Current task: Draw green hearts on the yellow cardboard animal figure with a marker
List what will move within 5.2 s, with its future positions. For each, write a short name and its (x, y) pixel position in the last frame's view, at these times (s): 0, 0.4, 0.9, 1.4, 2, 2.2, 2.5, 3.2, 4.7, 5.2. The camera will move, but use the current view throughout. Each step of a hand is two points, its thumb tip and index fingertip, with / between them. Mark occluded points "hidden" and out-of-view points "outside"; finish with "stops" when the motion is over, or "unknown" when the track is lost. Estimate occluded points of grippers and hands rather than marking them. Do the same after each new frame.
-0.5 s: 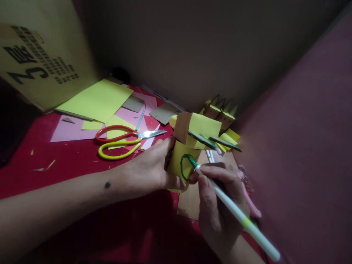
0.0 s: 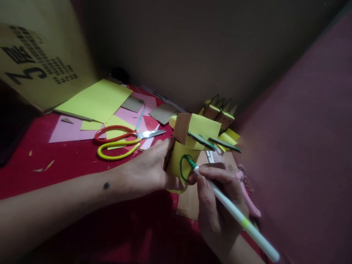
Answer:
white marker with green tip: (232, 208) (236, 210) (236, 210) (238, 211) (237, 210) (239, 211) (240, 212) (236, 210) (240, 211) (241, 214)
right hand: (199, 179)/(199, 174) (203, 176)/(201, 176) (203, 179)/(203, 176) (204, 180)/(204, 178) (204, 179)/(204, 176) (204, 179)/(204, 178) (205, 179)/(205, 179) (203, 179)/(202, 176) (206, 180)/(205, 178) (205, 180)/(206, 182)

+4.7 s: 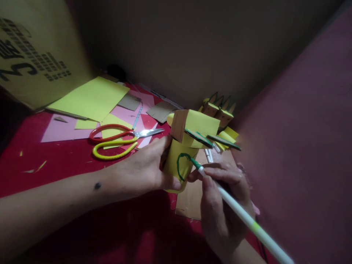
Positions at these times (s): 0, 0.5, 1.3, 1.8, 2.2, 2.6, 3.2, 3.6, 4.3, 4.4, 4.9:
left hand: (190, 190)/(193, 159) (190, 188)/(191, 163) (190, 189)/(194, 157) (191, 188)/(192, 158) (191, 189)/(191, 162) (192, 190)/(191, 160) (191, 189)/(190, 159) (191, 189)/(190, 157) (187, 187)/(194, 150) (188, 189)/(195, 152) (190, 189)/(191, 155)
right hand: (204, 178)/(204, 177) (204, 179)/(205, 181) (203, 179)/(202, 177) (205, 178)/(205, 179) (204, 178)/(205, 180) (203, 177)/(205, 181) (203, 179)/(200, 177) (202, 180)/(201, 177) (197, 182)/(198, 176) (197, 182)/(197, 177) (205, 178)/(201, 177)

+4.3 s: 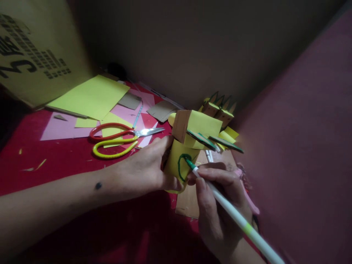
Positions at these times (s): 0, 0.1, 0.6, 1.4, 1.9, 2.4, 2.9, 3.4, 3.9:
left hand: (187, 187)/(194, 150) (188, 189)/(195, 151) (190, 188)/(192, 155) (189, 188)/(192, 155) (191, 188)/(192, 154) (192, 187)/(190, 158) (193, 187)/(198, 150) (194, 189)/(198, 150) unknown
right hand: (197, 182)/(198, 176) (198, 182)/(197, 177) (205, 178)/(202, 177) (205, 180)/(203, 180) (202, 181)/(201, 178) (198, 183)/(197, 182) stops

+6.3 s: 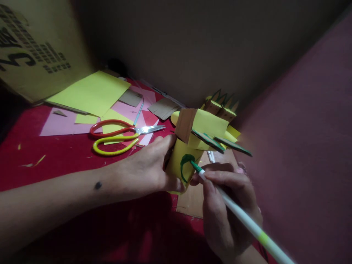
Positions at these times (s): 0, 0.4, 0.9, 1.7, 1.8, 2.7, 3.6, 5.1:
white marker with green tip: (245, 219) (248, 219) (249, 220) (251, 221) (252, 222) (253, 220) (250, 222) (247, 223)
left hand: (201, 192)/(204, 148) (191, 192)/(194, 158) (187, 192)/(196, 155) (188, 190)/(196, 155) (188, 189)/(193, 158) (191, 189)/(191, 156) (191, 189)/(192, 158) (187, 192)/(199, 155)

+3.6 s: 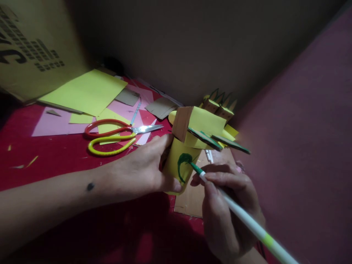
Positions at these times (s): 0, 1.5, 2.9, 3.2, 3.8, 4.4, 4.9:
white marker with green tip: (247, 220) (244, 222) (239, 222) (236, 223) (241, 223) (238, 223) (246, 225)
left hand: (189, 188)/(190, 157) (185, 191)/(197, 154) (188, 189)/(198, 146) (186, 192)/(195, 150) (190, 194)/(198, 149) (191, 190)/(199, 150) (190, 192)/(201, 152)
right hand: (205, 183)/(204, 184) (200, 184)/(203, 182) (200, 181)/(198, 183) (195, 187)/(195, 186) (201, 180)/(198, 184) (197, 184)/(192, 189) (204, 190)/(204, 191)

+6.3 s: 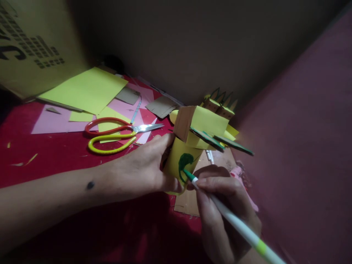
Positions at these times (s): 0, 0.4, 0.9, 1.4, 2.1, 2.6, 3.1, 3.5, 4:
white marker with green tip: (240, 226) (241, 226) (241, 226) (246, 224) (236, 236) (234, 239) (233, 240) (235, 238) (235, 238)
left hand: (186, 189)/(192, 154) (185, 187)/(193, 154) (184, 187)/(191, 154) (188, 194)/(192, 153) (188, 197)/(191, 153) (185, 197)/(192, 152) stops
right hand: (201, 185)/(199, 191) (195, 193)/(195, 194) (198, 191)/(199, 192) (204, 185)/(204, 183) (193, 188)/(192, 191) stops

